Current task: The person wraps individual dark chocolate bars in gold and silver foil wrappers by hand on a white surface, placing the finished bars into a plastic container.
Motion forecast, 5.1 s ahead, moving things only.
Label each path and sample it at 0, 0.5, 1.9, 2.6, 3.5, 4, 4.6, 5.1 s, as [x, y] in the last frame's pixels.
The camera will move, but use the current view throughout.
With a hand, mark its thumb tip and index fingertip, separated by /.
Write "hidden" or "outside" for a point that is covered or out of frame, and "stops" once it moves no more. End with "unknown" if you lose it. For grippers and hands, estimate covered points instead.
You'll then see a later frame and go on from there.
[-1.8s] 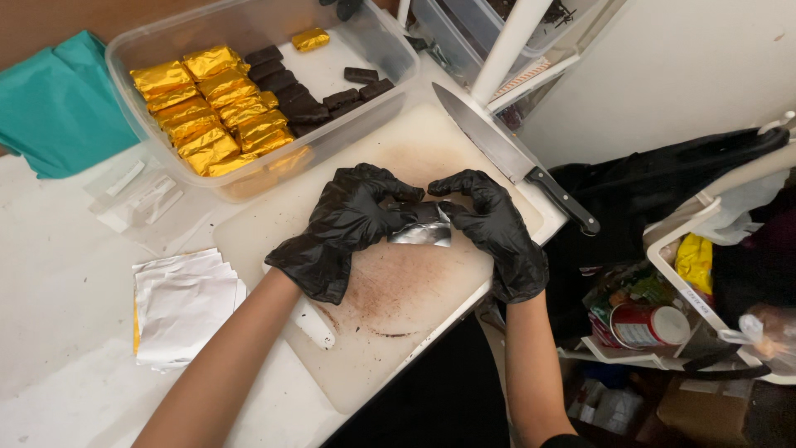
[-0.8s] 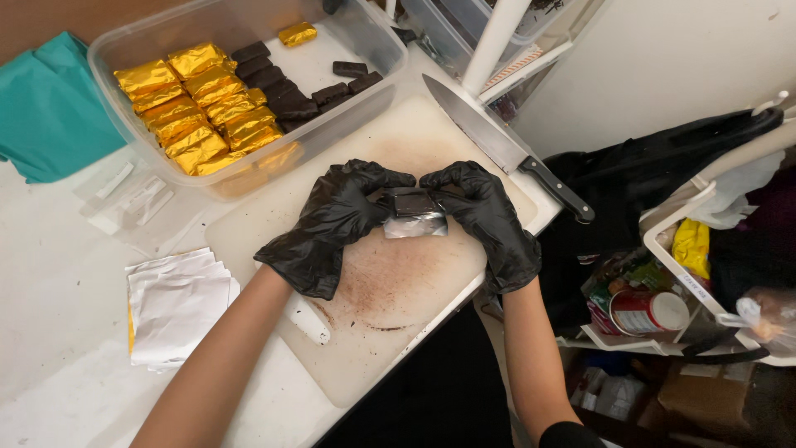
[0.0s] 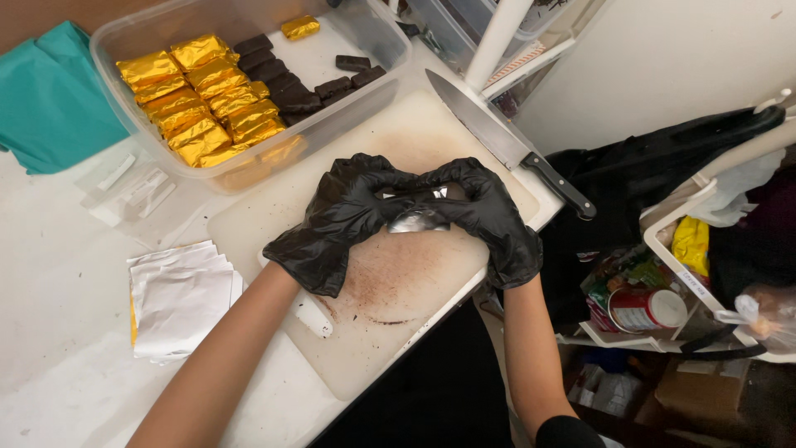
left hand: [414, 208]/[414, 164] [413, 214]/[410, 189] [411, 232]/[418, 200] [438, 231]/[426, 204] [420, 209]/[417, 201] [416, 198]/[390, 174] [425, 186]/[409, 147] [411, 200]/[419, 175]
right hand: [430, 200]/[432, 183] [431, 201]/[428, 185] [475, 197]/[463, 177] [426, 213]/[431, 187] [440, 199]/[437, 167] [437, 198]/[437, 172] [429, 200]/[431, 179] [424, 225]/[435, 196]

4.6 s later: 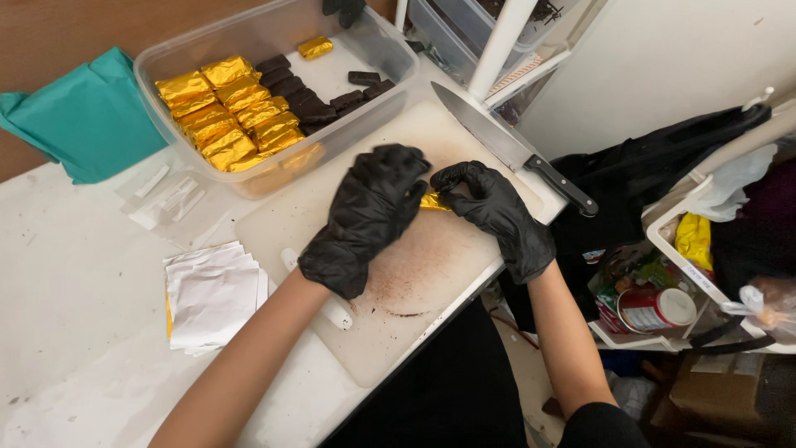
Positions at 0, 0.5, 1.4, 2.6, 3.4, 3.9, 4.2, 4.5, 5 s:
left hand: [432, 186]/[417, 151] [420, 199]/[427, 177] [418, 220]/[427, 181] [430, 226]/[429, 182] [435, 231]/[432, 186] [436, 227]/[433, 182] [437, 228]/[434, 183] [438, 226]/[435, 181] [437, 215]/[433, 175]
right hand: [437, 199]/[438, 180] [433, 223]/[442, 196] [430, 214]/[451, 203] [443, 219]/[447, 212] [440, 222]/[442, 209] [435, 226]/[450, 206] [438, 219]/[441, 211] [444, 221]/[450, 216] [423, 225]/[431, 216]

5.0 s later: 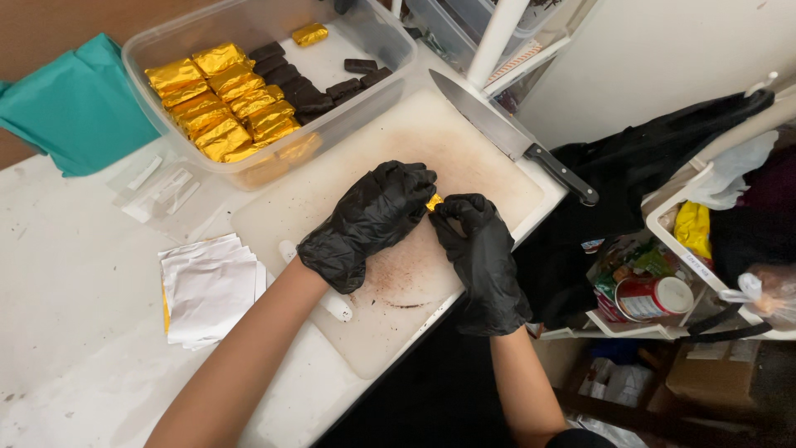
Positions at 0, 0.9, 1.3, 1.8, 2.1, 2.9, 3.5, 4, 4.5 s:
chocolate bar with gold and silver foil wrapper: [433, 200] [437, 194] [436, 205] [441, 208] stops
left hand: [439, 208]/[434, 168] [424, 212]/[427, 188] [444, 210]/[438, 177] [437, 202]/[437, 181] [436, 208]/[434, 182] [445, 207]/[440, 180] [443, 202]/[444, 177] [436, 204]/[439, 199] [439, 209]/[448, 177]
right hand: [424, 219]/[432, 210] [459, 207]/[465, 203] [446, 185]/[450, 174] [446, 210]/[450, 186] [439, 213]/[443, 198] [463, 192]/[458, 185] [457, 212]/[461, 203] [439, 223]/[445, 208] [458, 204]/[469, 188]

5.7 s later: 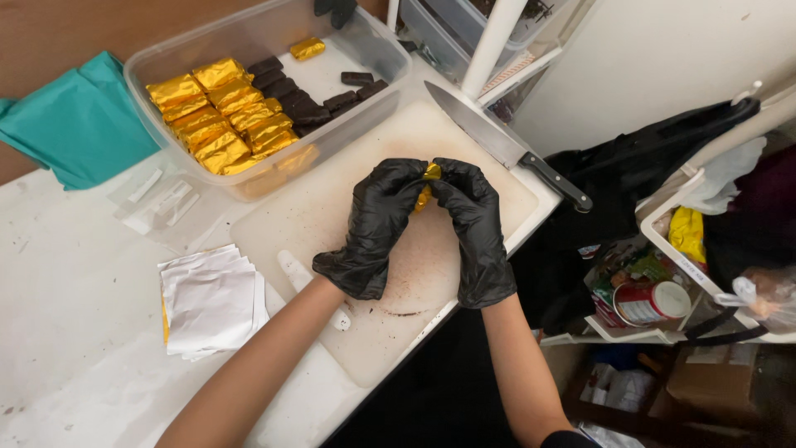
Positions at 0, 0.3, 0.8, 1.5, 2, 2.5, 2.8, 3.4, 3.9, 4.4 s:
chocolate bar with gold and silver foil wrapper: [427, 187] [426, 191] [426, 192] [431, 178] [435, 180] [435, 188] [438, 188] [413, 170] [431, 173] [436, 181]
left hand: [433, 184]/[420, 159] [435, 181]/[417, 160] [422, 179]/[414, 150] [441, 184]/[426, 161] [430, 187]/[424, 163] [424, 180]/[425, 179] [428, 193]/[440, 173] [405, 162]/[403, 164] [422, 176]/[417, 172] [446, 199]/[428, 158]
right hand: [432, 183]/[440, 165] [433, 185]/[440, 165] [439, 184]/[439, 169] [440, 181]/[441, 167] [439, 186]/[443, 172] [444, 176]/[447, 166] [444, 173]/[445, 166] [439, 180]/[444, 161] [442, 176]/[453, 157] [435, 183]/[445, 166]

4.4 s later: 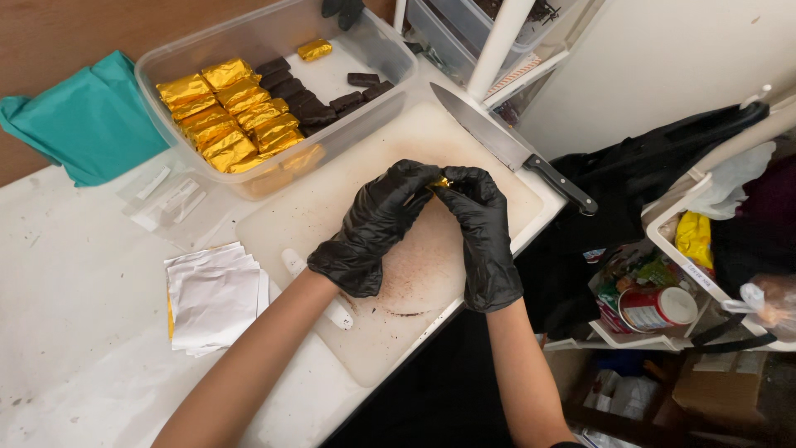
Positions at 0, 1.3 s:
left hand: [450, 200]/[433, 159] [447, 179]/[428, 163]

